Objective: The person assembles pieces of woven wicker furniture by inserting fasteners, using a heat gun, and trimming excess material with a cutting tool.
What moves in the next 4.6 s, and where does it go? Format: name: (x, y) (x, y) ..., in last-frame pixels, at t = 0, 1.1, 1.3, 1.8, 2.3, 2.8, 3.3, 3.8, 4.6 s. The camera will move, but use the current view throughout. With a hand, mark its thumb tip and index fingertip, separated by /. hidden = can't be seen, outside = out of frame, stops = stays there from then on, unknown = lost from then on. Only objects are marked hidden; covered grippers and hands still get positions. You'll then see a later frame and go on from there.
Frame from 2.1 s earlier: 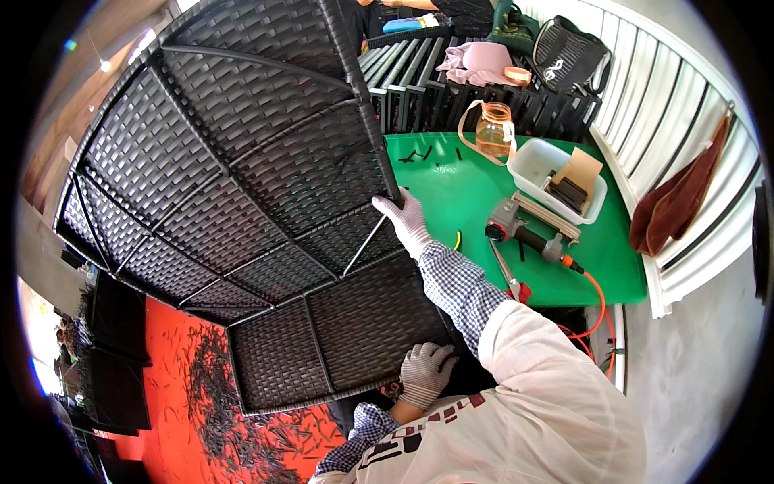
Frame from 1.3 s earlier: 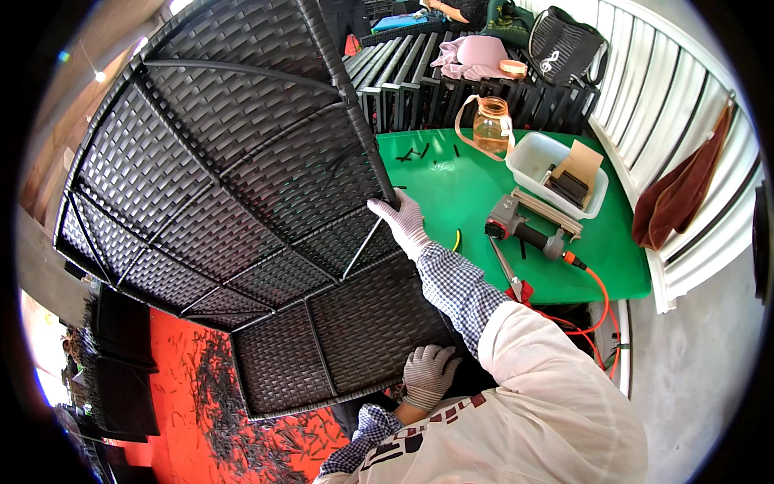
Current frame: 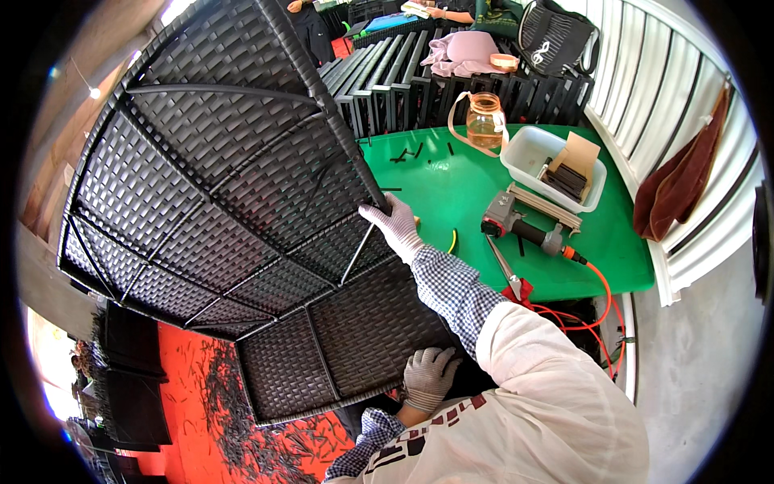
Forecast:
black woven wicker L-shaped panel: (252, 230) (248, 235) (250, 234) (248, 235) (249, 235) (248, 238) (248, 234) (248, 239) (302, 262)
right hand: (357, 206)/(375, 211) (373, 226)/(381, 230) (373, 226)/(381, 230) (374, 225)/(382, 231) (374, 224)/(383, 229) (373, 226)/(381, 231) (373, 225)/(382, 229) (379, 227)/(388, 219) (521, 270)/(528, 257)

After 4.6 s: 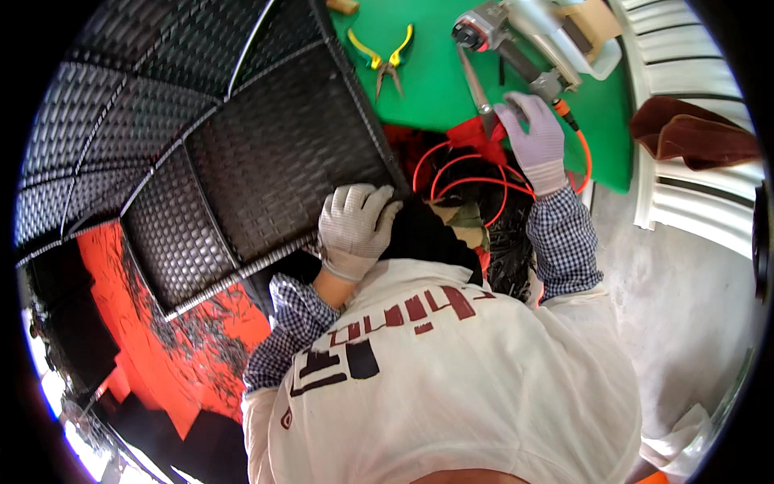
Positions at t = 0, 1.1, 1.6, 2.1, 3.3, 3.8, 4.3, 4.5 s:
black woven wicker L-shaped panel: (169, 79) (241, 202) (244, 208) (246, 207) (240, 170) (242, 181) (257, 205) (261, 209)
metal shears with red-wrapped handle: (481, 103) (449, 198) (427, 197) (422, 196) (463, 90) (471, 99) (480, 110) (480, 110)
right hand: (498, 105)/(509, 93) (465, 199)/(455, 175) (449, 197)/(436, 173) (444, 195)/(430, 173) (468, 88)/(475, 78) (410, 79)/(398, 43) (404, 197)/(392, 181) (407, 197)/(392, 181)

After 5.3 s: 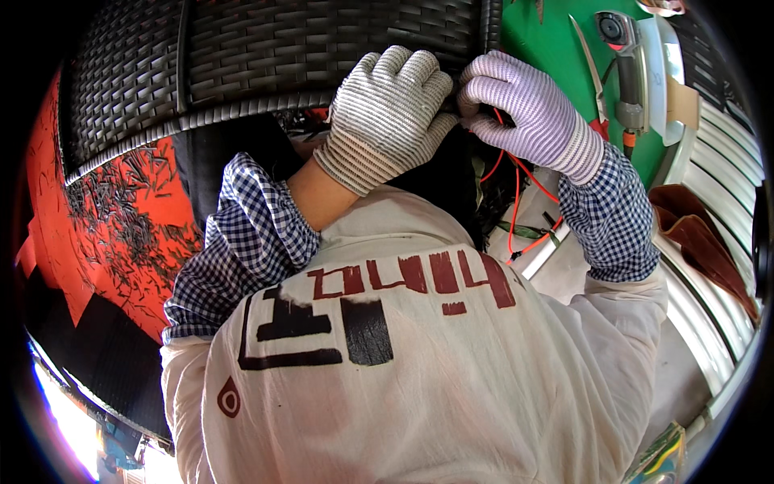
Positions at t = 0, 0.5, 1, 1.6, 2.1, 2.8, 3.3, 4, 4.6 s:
black woven wicker L-shaped panel: (254, 51) (256, 53) (259, 52) (254, 55) (257, 60) (257, 57) (256, 42) outside outside
metal shears with red-wrapped handle: (599, 97) (599, 97) (599, 97) (599, 97) (599, 97) (599, 97) (599, 97) (599, 97) (597, 79)
right hand: (469, 119)/(462, 97) (470, 122)/(461, 98) (468, 115)/(465, 92) (468, 111)/(480, 93) (477, 99)/(482, 87) (483, 99)/(478, 85) (479, 100)/(474, 82) (475, 96)/(484, 86) (592, 84)/(596, 75)

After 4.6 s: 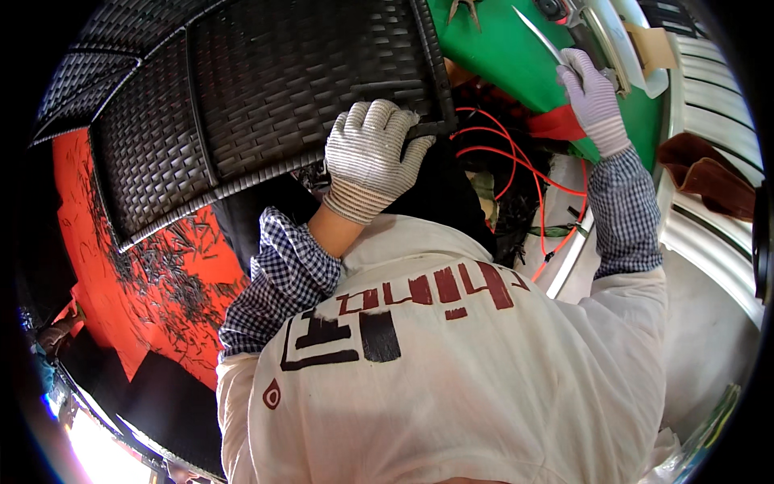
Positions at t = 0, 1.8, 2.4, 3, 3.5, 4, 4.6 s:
black woven wicker L-shaped panel: (224, 73) (225, 95) (223, 86) (224, 90) (190, 7) hidden hidden
metal shears with red-wrapped handle: (559, 59) (482, 134) (479, 131) (480, 135) (470, 136) (487, 125) (506, 100)
left hand: (422, 134)/(408, 116) (426, 135)/(411, 114) (421, 137)/(408, 116) (421, 139)/(409, 119) (429, 139)/(415, 135) (423, 124)/(414, 105) (419, 120)/(411, 102)
right hand: (556, 66)/(558, 56) (512, 141)/(487, 120) (504, 135)/(485, 114) (513, 146)/(491, 123) (506, 135)/(488, 119) (495, 128)/(478, 107) (509, 104)/(502, 84)

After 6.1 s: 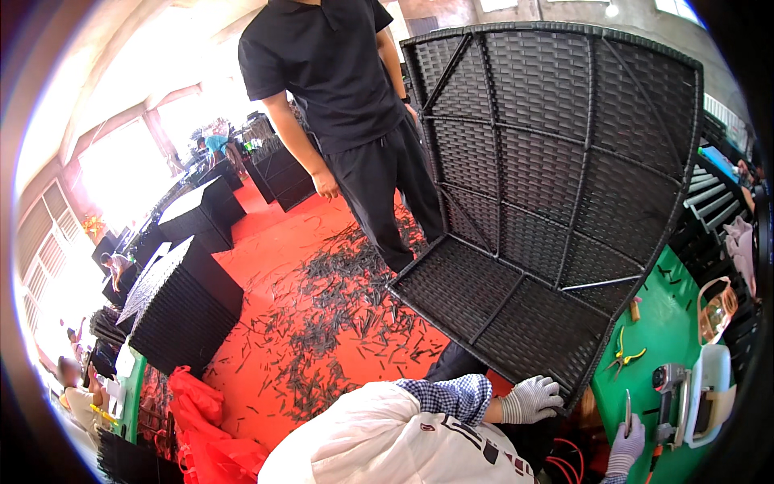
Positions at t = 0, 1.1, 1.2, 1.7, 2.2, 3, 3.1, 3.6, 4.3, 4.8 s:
metal shears with red-wrapped handle: (628, 420) (641, 409) (641, 409) (641, 409) (638, 427) stops
right hand: (624, 425)/(634, 413) (638, 415)/(648, 408) (638, 415)/(649, 408) (639, 415)/(648, 408) (608, 412)/(615, 404) (556, 416)/(564, 407) stops

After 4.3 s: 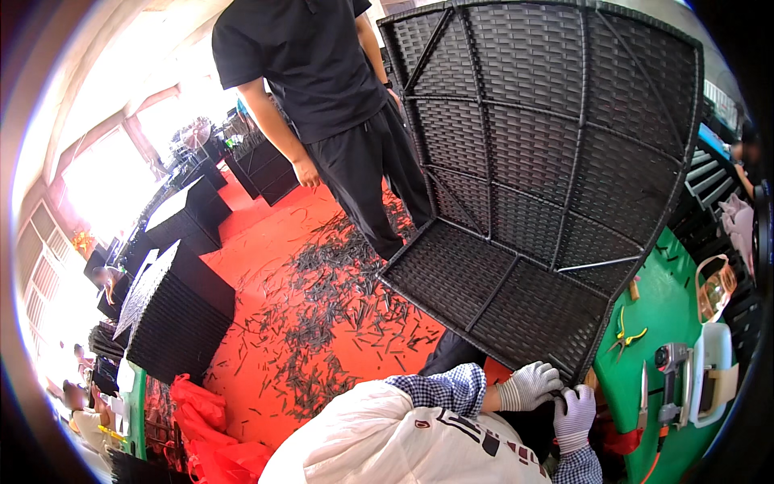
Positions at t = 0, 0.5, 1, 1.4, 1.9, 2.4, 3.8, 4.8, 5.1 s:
black woven wicker L-shaped panel: (535, 185) (535, 185) (535, 185) (535, 184) (536, 185) (537, 189) (501, 317) (547, 185) (550, 190)

